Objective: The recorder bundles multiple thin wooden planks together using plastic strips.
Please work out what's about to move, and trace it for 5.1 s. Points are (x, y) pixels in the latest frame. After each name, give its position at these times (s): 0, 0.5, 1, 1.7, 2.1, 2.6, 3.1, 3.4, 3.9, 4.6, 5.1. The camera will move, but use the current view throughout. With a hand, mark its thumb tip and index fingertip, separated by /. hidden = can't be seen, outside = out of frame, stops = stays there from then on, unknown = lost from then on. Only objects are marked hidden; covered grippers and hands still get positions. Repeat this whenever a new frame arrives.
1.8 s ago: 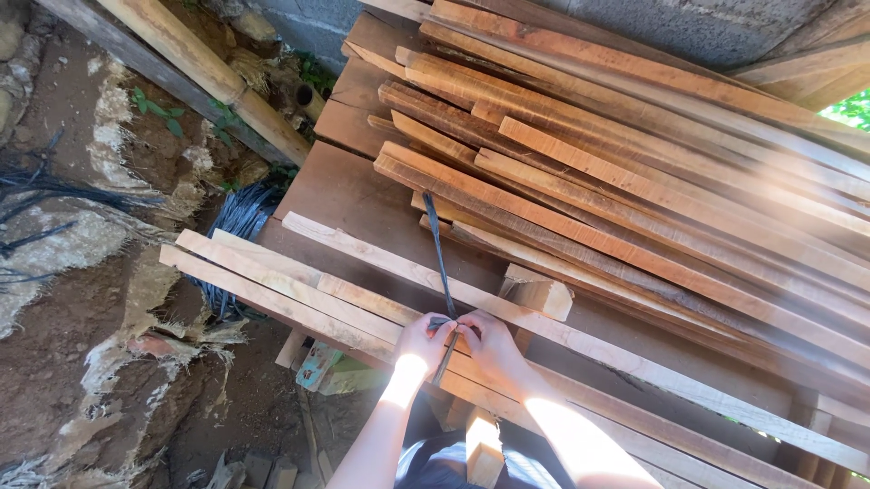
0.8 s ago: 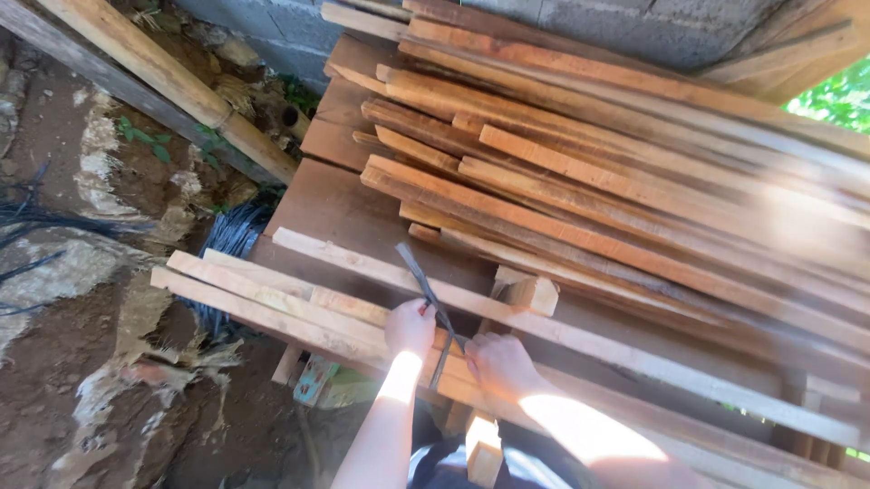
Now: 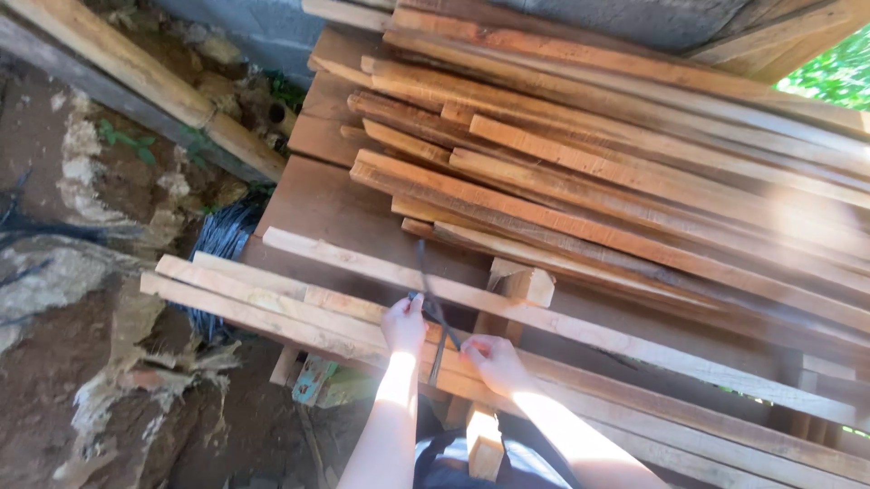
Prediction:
black plastic strip: (443, 326) (439, 335) (442, 305) (438, 328) (439, 357) (430, 332) stops
black plastic strip: hidden hidden hidden hidden hidden hidden hidden hidden (201, 316) (262, 333) (462, 384)
left hand: (420, 302)/(419, 303) (422, 308)/(424, 312) (447, 325)/(444, 317) (418, 337)/(403, 328) (424, 352)/(437, 360) (423, 379)/(427, 373) (255, 353)/(259, 348) (209, 316)/(201, 309) (203, 325)/(201, 322) (194, 339)/(203, 336) (352, 356)/(358, 350)
right hand: (466, 351)/(458, 356) (463, 357)/(469, 356) (446, 308)/(438, 318) (433, 326)/(433, 305) (422, 344)/(437, 333) (418, 344)/(438, 332) (234, 355)/(243, 333) (183, 354)/(192, 338) (191, 323)/(207, 318) (249, 337)/(249, 331) (439, 372)/(431, 397)

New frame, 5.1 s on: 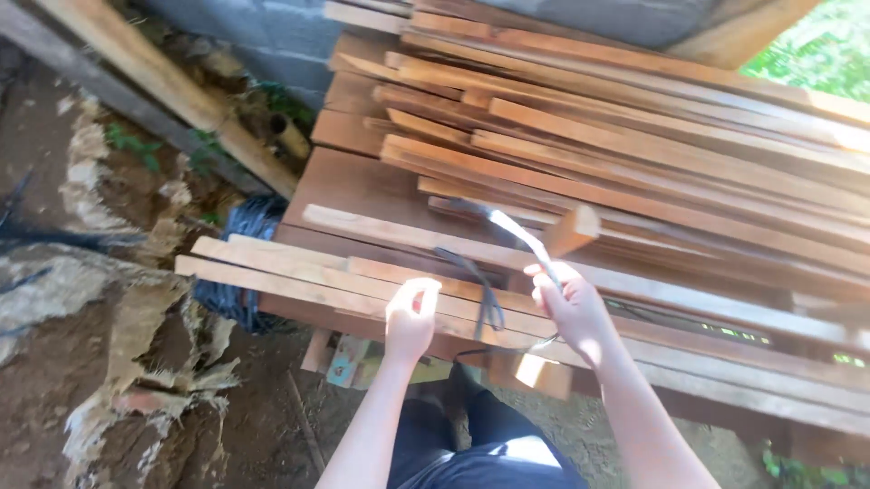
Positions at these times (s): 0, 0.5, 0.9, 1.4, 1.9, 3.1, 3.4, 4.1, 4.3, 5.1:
black plastic strip: (557, 288) (682, 385) (748, 382) (753, 378) (746, 374) (750, 386) (759, 414) (698, 480) (696, 477) (683, 415)
left hand: (433, 290)/(437, 285) (582, 304)/(589, 300) (714, 376)/(697, 326) (698, 403)/(702, 329) (702, 403)/(701, 335) (684, 390)/(722, 333) (684, 390)/(724, 332) (683, 389)/(723, 332) (684, 389)/(722, 332) (716, 339)/(678, 336)
right hand: (535, 281)/(528, 302) (667, 381)/(654, 394) (734, 407)/(683, 412) (738, 391)/(714, 400) (730, 379)/(698, 380) (744, 378)/(709, 376) (748, 403)/(724, 413) outside (710, 488)/outside (677, 408)/(669, 397)

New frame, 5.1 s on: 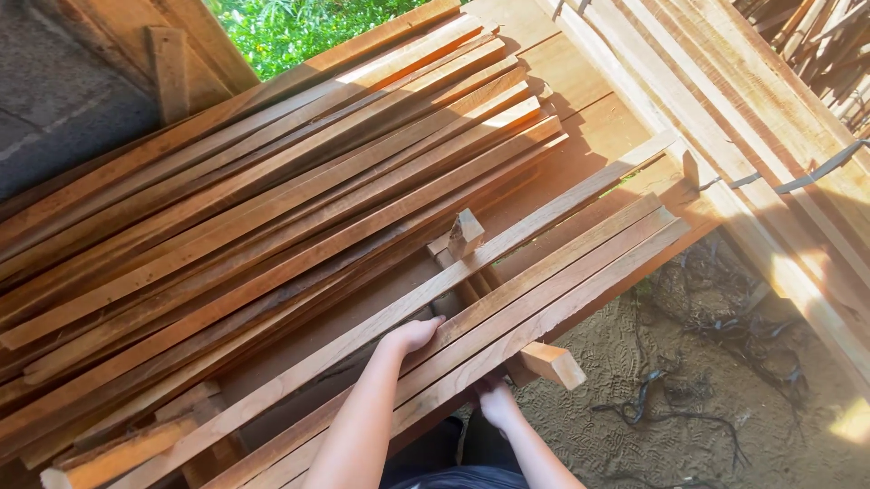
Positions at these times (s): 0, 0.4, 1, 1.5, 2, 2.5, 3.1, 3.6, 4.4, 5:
black plastic strip: (487, 384) (479, 395) (466, 415) (467, 403) (447, 388) (439, 317) (413, 314) (407, 323) (406, 324) (426, 323)
left hand: (439, 318)/(429, 328) (442, 320)/(442, 323) (426, 325)/(427, 336) (428, 331)/(431, 331) (413, 325)/(421, 324) (434, 349)/(436, 357) (415, 320)/(425, 323) (420, 326)/(425, 330) (411, 316)/(426, 321) (413, 320)/(425, 325)
right hand: (477, 385)/(469, 378) (468, 396)/(462, 384) (471, 415)/(469, 407) (473, 393)/(452, 377) (458, 364)/(452, 360) (424, 296)/(432, 323) (427, 342)/(423, 330) (414, 343)/(420, 352) (425, 327)/(422, 341) (426, 319)/(422, 334)

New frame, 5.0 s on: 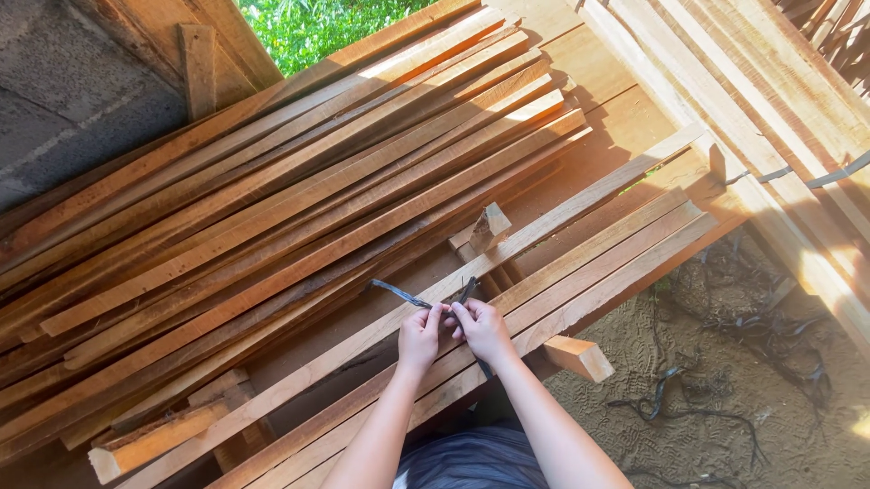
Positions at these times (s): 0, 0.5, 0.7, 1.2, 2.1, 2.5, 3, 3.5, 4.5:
black plastic strip: (451, 310) (451, 306) (449, 305) (449, 310) (447, 317) (443, 316) (452, 322) (449, 328) (444, 310)
left hand: (438, 307)/(450, 313) (450, 309)/(453, 315) (446, 302)/(453, 310) (449, 313)/(453, 316) (446, 311)/(449, 319) (435, 304)/(442, 310) (455, 325)/(454, 323) (437, 313)/(441, 316) (449, 324)/(453, 332)
right hand: (452, 306)/(448, 321) (454, 304)/(449, 312) (453, 305)/(448, 311) (452, 312)/(464, 302) (459, 327)/(448, 315) (452, 336)/(454, 337) (463, 358)/(462, 352) (462, 352)/(458, 343) (449, 305)/(444, 317)

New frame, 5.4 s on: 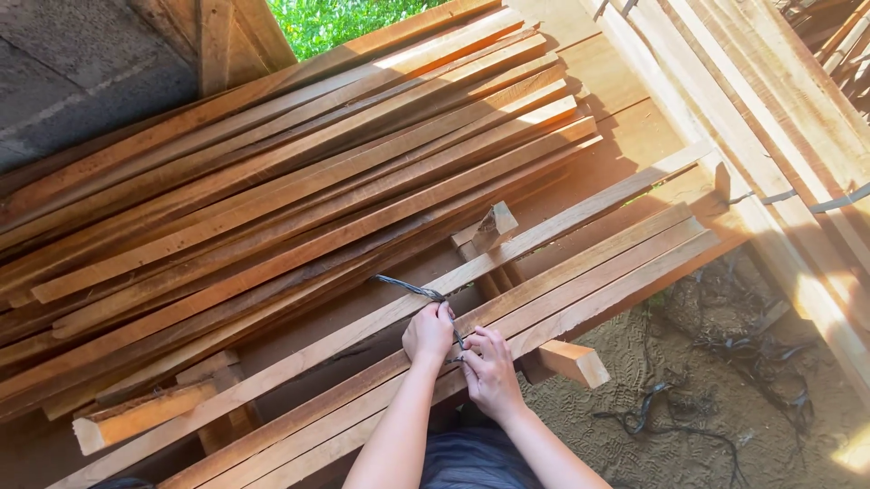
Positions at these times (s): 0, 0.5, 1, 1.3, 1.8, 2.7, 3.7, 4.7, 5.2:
black plastic strip: (453, 329) (456, 336) (455, 335) (452, 323) (451, 327) (453, 333) (448, 328) (450, 326) (443, 310)
left hand: (444, 305)/(448, 323) (456, 320)/(451, 336) (450, 312)/(452, 327) (447, 309)/(457, 325) (455, 319)/(457, 328) (444, 307)/(451, 329) (446, 319)/(446, 327) (442, 317)/(446, 323) (442, 308)/(445, 309)
right hand: (461, 363)/(460, 358) (461, 361)/(463, 352) (456, 358)/(460, 359) (457, 350)/(459, 354) (458, 354)/(455, 345) (461, 357)/(457, 351) (454, 342)/(456, 348) (468, 330)/(457, 333) (449, 319)/(450, 330)

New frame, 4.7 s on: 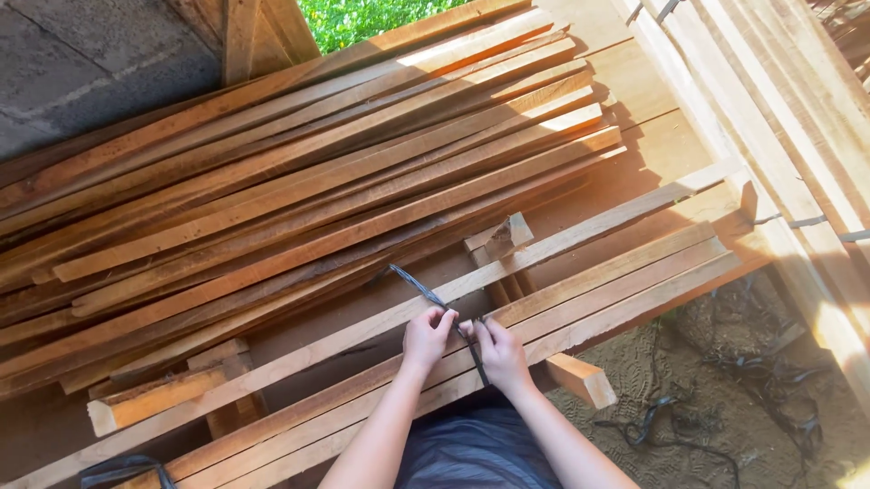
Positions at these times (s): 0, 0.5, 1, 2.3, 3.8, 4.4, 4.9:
black plastic strip: (458, 326) (452, 309) (464, 317) (464, 319) (464, 325) (470, 336) (464, 329)
right hand: (476, 332)/(464, 334) (457, 320)/(458, 330) (465, 317)/(460, 329) (464, 331)/(464, 321) (466, 336)/(469, 335) (485, 364)/(493, 367) (464, 332)/(461, 322)

